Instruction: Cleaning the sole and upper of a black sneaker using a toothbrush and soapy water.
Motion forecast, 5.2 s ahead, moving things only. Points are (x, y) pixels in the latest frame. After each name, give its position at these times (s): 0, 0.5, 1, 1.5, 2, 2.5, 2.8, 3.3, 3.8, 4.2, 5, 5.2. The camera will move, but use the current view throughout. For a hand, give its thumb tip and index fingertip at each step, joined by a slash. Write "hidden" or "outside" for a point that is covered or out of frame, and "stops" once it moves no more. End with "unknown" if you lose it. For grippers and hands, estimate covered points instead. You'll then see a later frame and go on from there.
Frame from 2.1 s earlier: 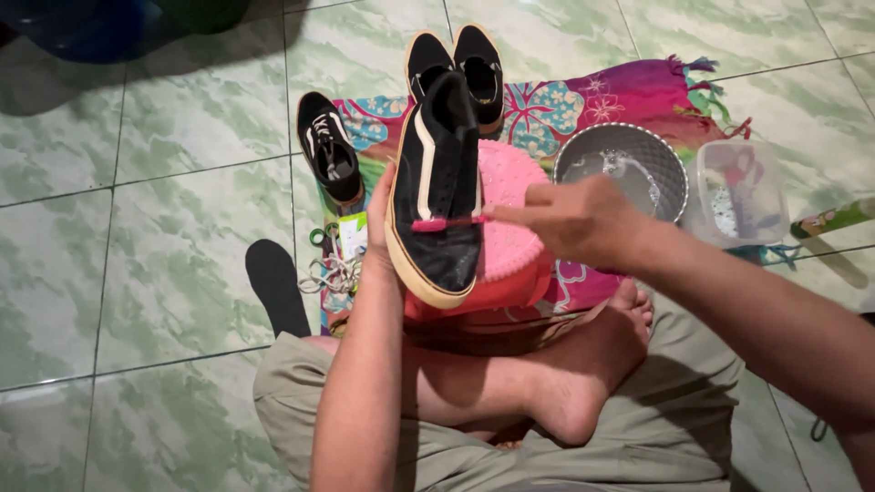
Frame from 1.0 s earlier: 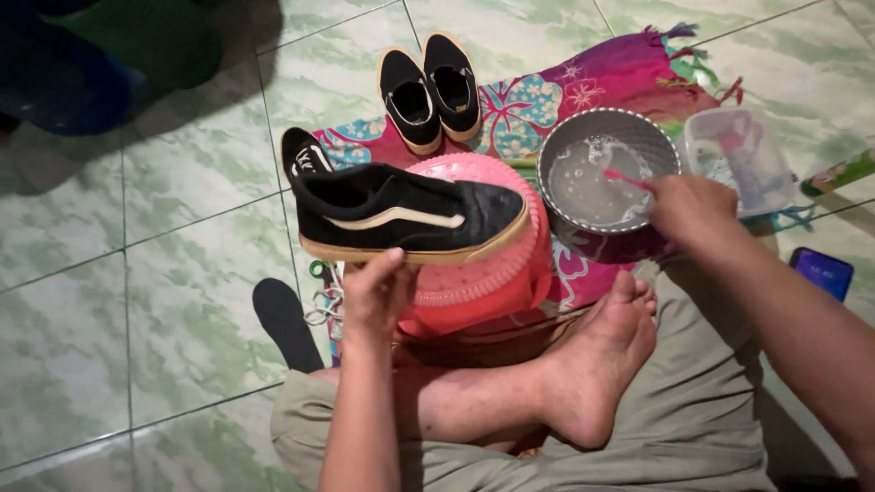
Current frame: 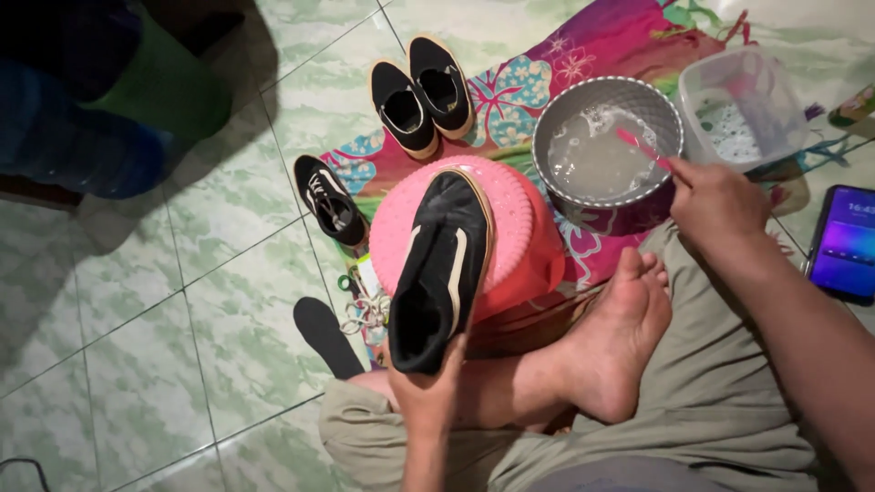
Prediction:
unlaced black sneaker with white stripe: (437, 269) (442, 272) (443, 266) (441, 266) (434, 266) (431, 253) (443, 249) (442, 248) (443, 249) (441, 251) (439, 259) (444, 254)
pink toothbrush: (648, 150) (487, 243) (464, 286) (487, 267) (483, 270) (491, 266) (487, 292) (470, 295) (435, 322) (450, 307) (480, 275) (468, 290)
left hand: (461, 340)/(411, 320) (470, 346)/(434, 323) (470, 346)/(436, 324) (457, 340)/(429, 315) (438, 332)/(427, 310) (434, 321)/(426, 300) (438, 327)/(440, 322) (442, 317)/(444, 341) (444, 320)/(438, 331) (435, 323)/(434, 334) (424, 341)/(422, 313) (429, 338)/(434, 332)
right hand: (683, 179)/(672, 159) (537, 279)/(514, 256) (543, 298)/(503, 279) (549, 291)/(515, 270) (549, 298)/(519, 270) (548, 319)/(525, 280) (552, 324)/(527, 295) (540, 332)/(509, 295) (525, 312)/(477, 300) (526, 286)/(487, 285) (549, 289)/(507, 270) (547, 302)/(510, 278)

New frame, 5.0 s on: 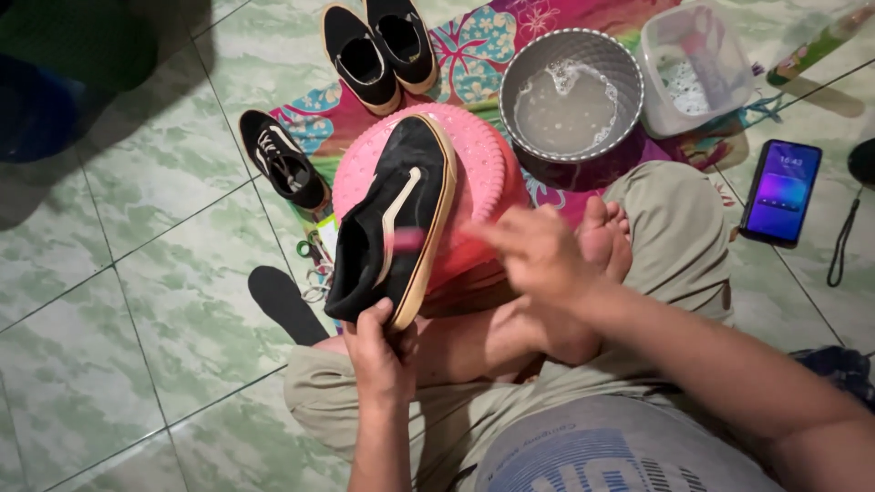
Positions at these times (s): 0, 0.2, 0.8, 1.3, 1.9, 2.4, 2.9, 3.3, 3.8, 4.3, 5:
unlaced black sneaker with white stripe: (394, 221) (399, 216) (409, 231) (410, 230) (394, 233) (368, 235) (382, 223) (366, 224) (350, 240) (353, 164) (368, 163)
pink toothbrush: (437, 236) (426, 253) (464, 208) (439, 251) (470, 194) (453, 231) (437, 260) (400, 281) (412, 228) (598, 119) (591, 114)
left hand: (381, 308)/(377, 279) (385, 305)/(391, 298) (399, 322)/(396, 306) (407, 311)/(387, 281) (359, 302)/(361, 281) (344, 303)/(320, 293) (404, 295)/(338, 271) (376, 282)/(358, 278) (354, 295)/(357, 293) (369, 222)/(334, 215) (373, 221)/(335, 214)
right hand: (508, 249)/(466, 231) (506, 262)/(469, 238) (529, 232)/(491, 210) (516, 266)/(476, 240) (528, 232)/(494, 205) (521, 237)/(482, 223) (494, 285)/(458, 262) (450, 314)/(430, 266) (467, 294)/(437, 236) (623, 144)/(617, 131) (616, 141)/(606, 128)

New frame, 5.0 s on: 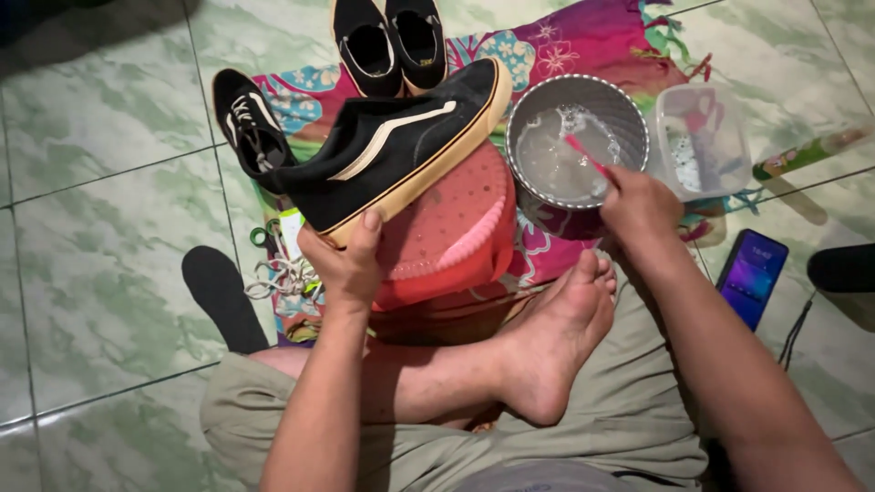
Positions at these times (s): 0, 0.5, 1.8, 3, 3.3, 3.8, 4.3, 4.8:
unlaced black sneaker with white stripe: (390, 153) (393, 156) (415, 151) (426, 168) (428, 169) (427, 165) (425, 157) (430, 148)
pink toothbrush: (592, 160) (610, 180) (454, 167) (524, 131) (512, 119) (549, 104) (526, 163) (458, 175)
left hand: (382, 214)/(340, 199) (384, 214)/(353, 210) (403, 211)/(371, 206) (409, 227)/(373, 204) (412, 233)/(377, 210) (410, 230)/(375, 208) (406, 211)/(375, 203) (407, 203)/(380, 202)
right hand: (611, 188)/(602, 176) (632, 215)/(624, 203) (494, 221)/(475, 187) (566, 174)/(540, 147) (557, 162)/(527, 128) (592, 139)/(564, 114) (543, 225)/(537, 188) (499, 230)/(476, 206)

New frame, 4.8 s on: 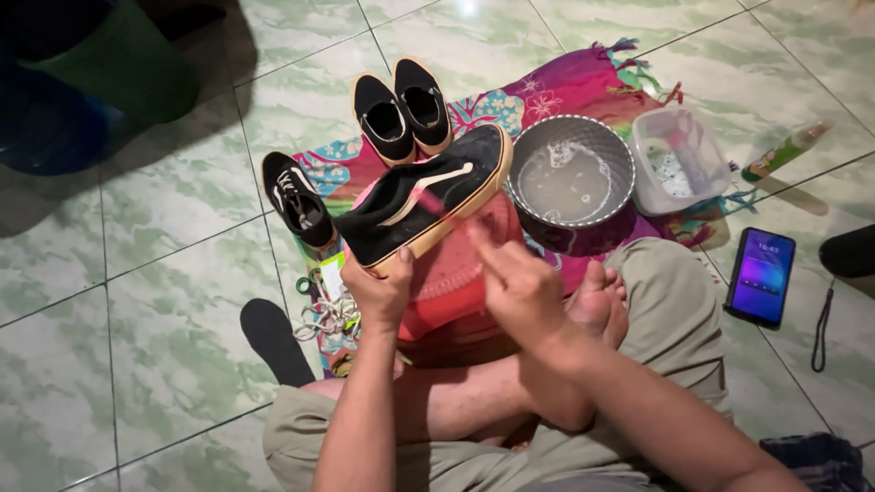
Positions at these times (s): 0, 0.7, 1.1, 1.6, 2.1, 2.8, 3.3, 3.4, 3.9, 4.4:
pink toothbrush: (448, 216) (504, 189) (436, 230) (359, 243) (352, 237) (408, 219) (440, 210) (479, 190) (506, 203) (503, 208)
right hand: (489, 260)/(465, 239) (527, 233)/(512, 208) (489, 263)/(458, 239) (427, 267)/(389, 251) (415, 263)/(380, 246) (458, 271)/(424, 243) (489, 254)/(460, 227) (512, 242)/(488, 214) (535, 247)/(516, 221) (525, 245)/(509, 225)

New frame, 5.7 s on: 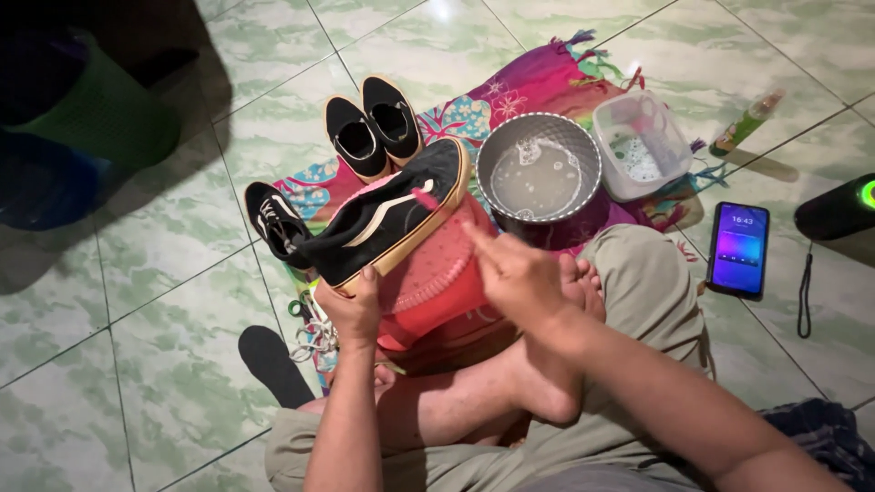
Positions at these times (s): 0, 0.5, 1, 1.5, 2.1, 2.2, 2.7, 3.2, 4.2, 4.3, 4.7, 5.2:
unlaced black sneaker with white stripe: (387, 219) (388, 216) (383, 216) (391, 227) (381, 218) (381, 215) (390, 211) (361, 219) (353, 241) stops
pink toothbrush: (446, 213) (424, 223) (526, 165) (562, 192) (593, 186) (590, 178) (595, 189) (353, 246) (390, 249) (357, 268) (412, 246) (408, 228)
left hand: (372, 264)/(359, 276) (370, 261)/(362, 276) (369, 263)/(360, 277) (384, 278)/(354, 277) (365, 271)/(357, 268) (364, 271)/(356, 267) (373, 267)/(359, 263) (357, 266)/(342, 268) (349, 279)/(331, 277) stops
right hand: (478, 251)/(459, 233) (464, 257)/(437, 237) (554, 212)/(541, 197) (581, 210)/(576, 206) (618, 199)/(611, 188) (614, 201)/(610, 196) (622, 210)/(614, 200) (407, 265)/(378, 257) (441, 269)/(400, 259) (421, 284)/(377, 274) (464, 270)/(424, 257) (463, 259)/(432, 243)

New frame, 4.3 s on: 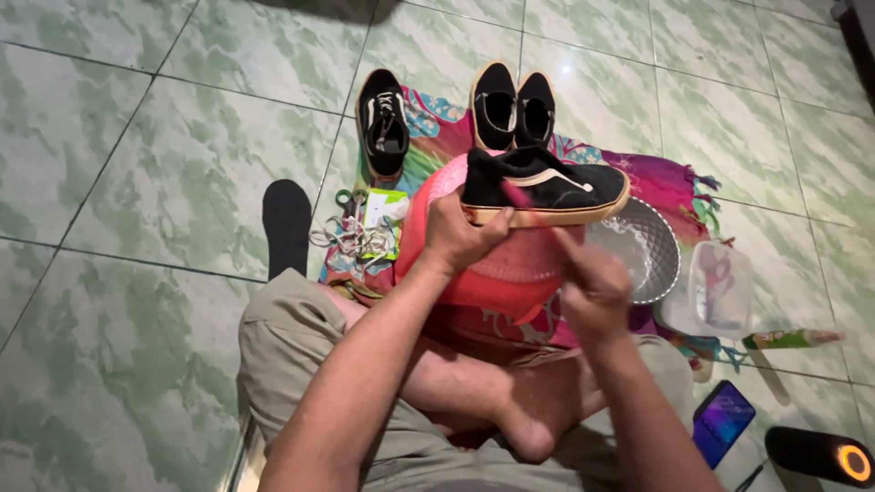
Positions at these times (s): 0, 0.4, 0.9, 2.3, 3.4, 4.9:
unlaced black sneaker with white stripe: (543, 189) (544, 194) (546, 194) (552, 196) (547, 194) (548, 209)
pink toothbrush: (535, 213) (586, 231) (583, 215) (514, 219) (501, 192) (549, 220)
left hand: (513, 216)/(487, 205) (514, 216)/(488, 207) (517, 220)/(492, 208) (532, 233)/(500, 208) (518, 223)/(493, 209) (520, 236)/(493, 217)
right hand: (569, 264)/(559, 229) (607, 278)/(599, 245) (603, 270)/(600, 240) (572, 247)/(548, 222) (554, 230)/(528, 205) (577, 283)/(565, 237)

